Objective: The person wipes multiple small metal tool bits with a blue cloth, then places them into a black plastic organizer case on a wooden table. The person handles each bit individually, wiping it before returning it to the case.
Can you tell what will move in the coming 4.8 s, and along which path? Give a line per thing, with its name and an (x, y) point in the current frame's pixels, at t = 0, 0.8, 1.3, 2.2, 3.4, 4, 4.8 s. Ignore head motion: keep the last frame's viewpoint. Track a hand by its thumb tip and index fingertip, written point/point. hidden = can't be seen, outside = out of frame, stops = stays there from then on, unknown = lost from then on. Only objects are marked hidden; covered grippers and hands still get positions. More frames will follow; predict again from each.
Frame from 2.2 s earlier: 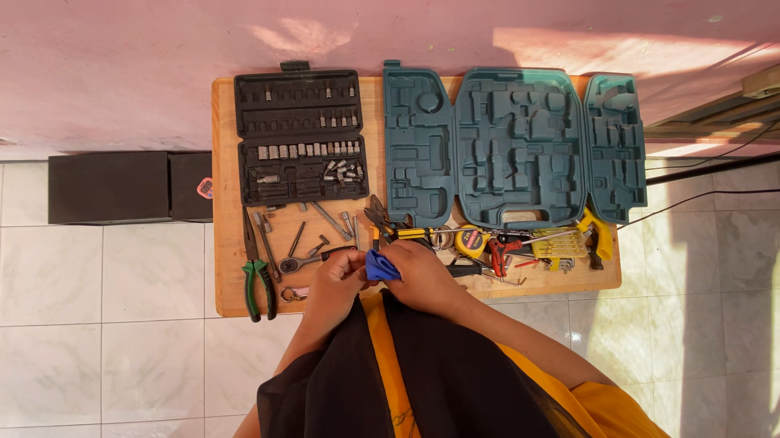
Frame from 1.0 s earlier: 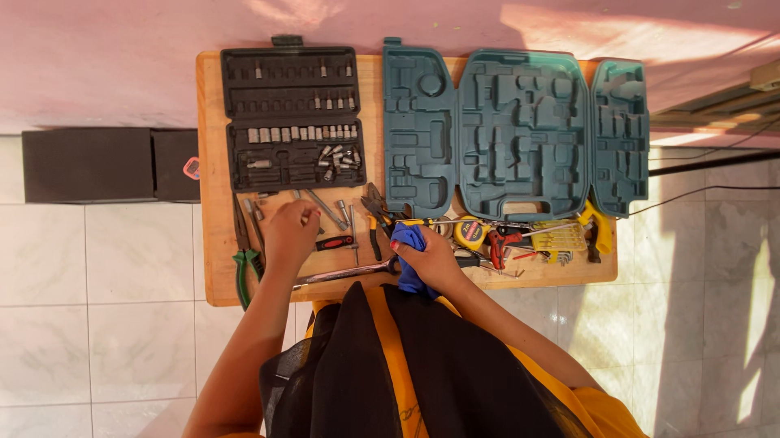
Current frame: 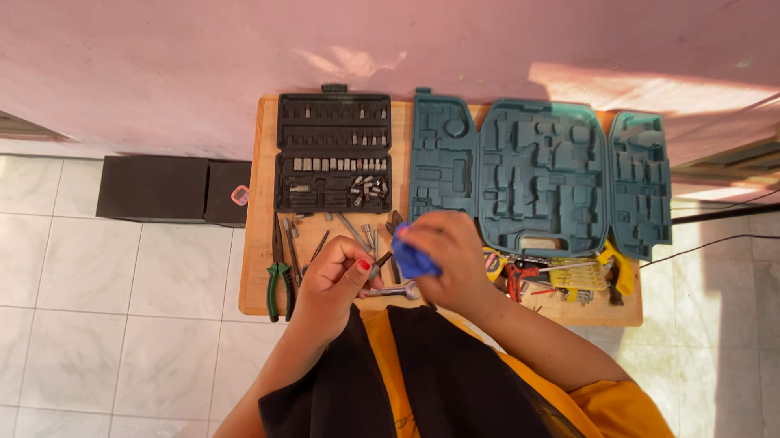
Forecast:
blue cloth: (412, 255) (437, 280) (432, 298) (430, 256) (405, 268) (393, 243) (417, 236)
small metal socket bit: (374, 266) (399, 268) (398, 274) (393, 267) hidden hidden hidden
left hand: (362, 263)/(365, 269) (397, 279)/(395, 277) (398, 285)/(390, 281) (391, 271)/(391, 272) (389, 264)/(389, 258) (378, 239)/(382, 240) (328, 145)/(328, 142)
right hand: (405, 255)/(403, 230) (430, 257)/(422, 239) (415, 309)/(433, 285) (426, 258)/(423, 232) (395, 270)/(393, 256) (393, 246)/(384, 221) (408, 219)/(412, 218)

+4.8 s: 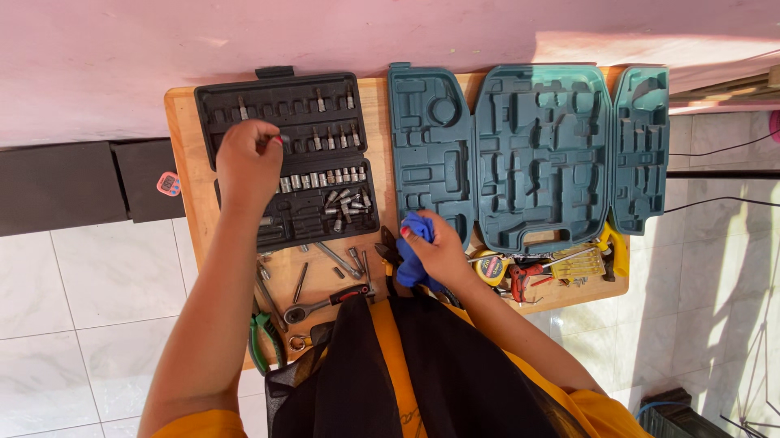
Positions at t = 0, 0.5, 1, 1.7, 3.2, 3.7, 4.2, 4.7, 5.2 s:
blue cloth: (414, 247) (415, 235) (403, 230) (391, 229) (372, 219) (378, 219) (379, 221) (383, 220) (414, 263)
small metal socket bit: hidden hidden (262, 114) (300, 150) (249, 160) (244, 156) (251, 160) stops
left hand: (274, 140)/(273, 134) (325, 103)/(321, 94) (251, 114)/(247, 108) (293, 149)/(297, 135) (241, 156)/(242, 148) (234, 153)/(235, 146) (247, 157)/(250, 150) (259, 165)/(226, 136) (291, 269)/(278, 259)
right hand: (401, 229)/(404, 221) (403, 216)/(406, 210) (388, 214)/(391, 205) (378, 217)/(380, 207) (357, 204)/(361, 188) (362, 204)/(366, 192) (364, 209)/(368, 196) (369, 202)/(374, 190) (401, 249)/(402, 237)

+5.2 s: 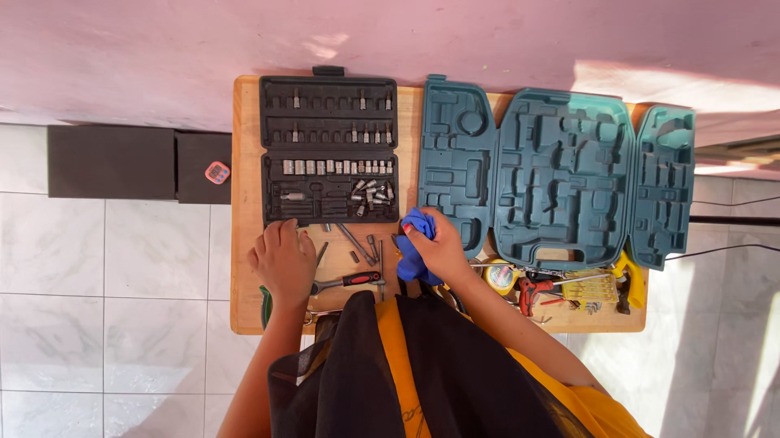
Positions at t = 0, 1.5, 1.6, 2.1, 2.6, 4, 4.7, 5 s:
blue cloth: (416, 242) (370, 291) (371, 287) (371, 281) (354, 359) (335, 341) (341, 334) (338, 343)
small metal socket bit: hidden hidden hidden (312, 232) hidden (313, 315) hidden hidden
left hand: (303, 233)/(294, 221) (295, 240)/(287, 232) (288, 238)/(285, 231) (310, 233)/(318, 226) (338, 321)/(346, 294) (318, 303)/(319, 299) (328, 299)/(331, 297) (329, 300)/(330, 299)
right hand: (405, 225)/(407, 217) (358, 278)/(363, 264) (360, 275)/(364, 265) (362, 265)/(365, 245) (341, 353)/(343, 364) (330, 345)/(318, 343) (327, 336)/(326, 328) (320, 344)/(320, 338)

